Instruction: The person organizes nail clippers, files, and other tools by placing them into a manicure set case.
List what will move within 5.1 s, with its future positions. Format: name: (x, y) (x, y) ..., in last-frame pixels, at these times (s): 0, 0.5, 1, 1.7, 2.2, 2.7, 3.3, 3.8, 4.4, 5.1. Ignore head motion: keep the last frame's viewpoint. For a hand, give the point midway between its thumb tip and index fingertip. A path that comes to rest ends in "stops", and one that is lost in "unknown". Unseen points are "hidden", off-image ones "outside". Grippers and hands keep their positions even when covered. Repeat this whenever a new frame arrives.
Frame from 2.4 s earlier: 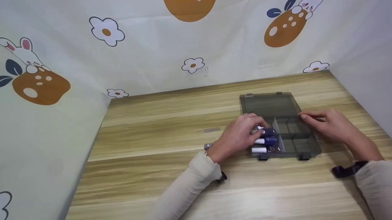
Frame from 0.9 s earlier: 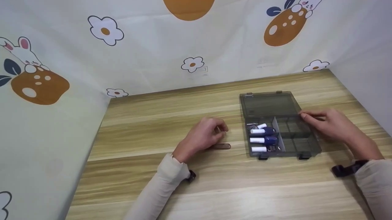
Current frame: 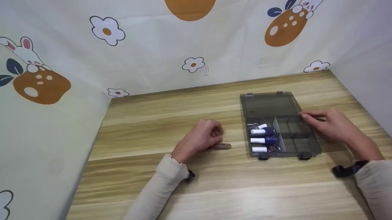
left hand: (218, 138) (214, 137) (215, 137) (221, 136) (225, 133) (233, 132) (241, 129) (246, 128) (251, 130) (260, 130)

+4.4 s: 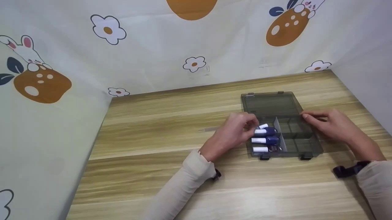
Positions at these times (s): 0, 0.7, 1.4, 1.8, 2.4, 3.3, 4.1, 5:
left hand: (252, 129) (261, 130) (273, 130) (275, 129) (285, 129) (284, 130) (267, 131) (248, 131)

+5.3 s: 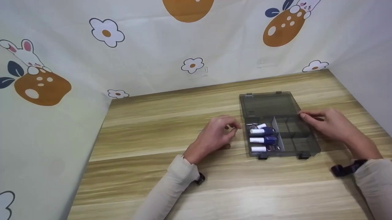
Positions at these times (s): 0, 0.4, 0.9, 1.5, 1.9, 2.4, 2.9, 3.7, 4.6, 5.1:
small translucent glass nail file: hidden hidden hidden hidden hidden (212, 129) (212, 129) (214, 128) (224, 123) (236, 120)
left hand: (235, 131) (226, 129) (219, 133) (211, 131) (210, 130) (204, 130) (204, 130) (207, 130) (221, 125) (230, 123)

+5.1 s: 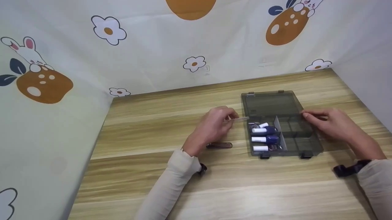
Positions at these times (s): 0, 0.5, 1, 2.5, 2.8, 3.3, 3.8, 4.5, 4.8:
small translucent glass nail file: (238, 119) (244, 120) (251, 120) (271, 124) (277, 124) (285, 125) (295, 124) (298, 124) (300, 124)
left hand: (232, 122) (237, 123) (242, 124) (263, 126) (268, 127) (276, 126) (284, 126) (286, 125) (289, 124)

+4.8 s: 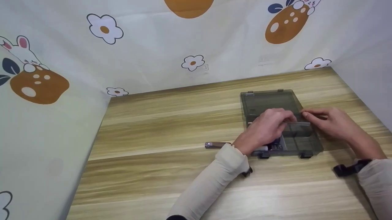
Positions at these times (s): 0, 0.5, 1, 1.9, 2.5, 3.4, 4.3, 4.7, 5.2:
small translucent glass nail file: (300, 123) (304, 126) (302, 129) (288, 130) stops
left hand: (288, 123) (292, 127) (289, 129) (286, 128) (276, 132) (266, 135) (255, 139) (249, 139) (238, 142)

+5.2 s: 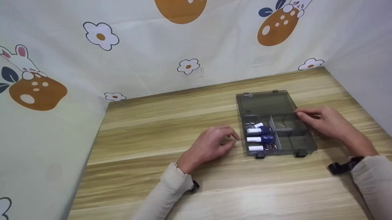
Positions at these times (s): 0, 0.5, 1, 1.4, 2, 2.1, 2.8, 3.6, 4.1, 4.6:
metal nail clipper: hidden hidden (217, 145) (216, 145) (222, 143) (222, 143) (223, 142) (238, 134) (256, 136) (281, 134)
left hand: (234, 143) (226, 147) (221, 149) (216, 149) (222, 147) (223, 147) (222, 144) (237, 138) (254, 139) (277, 139)

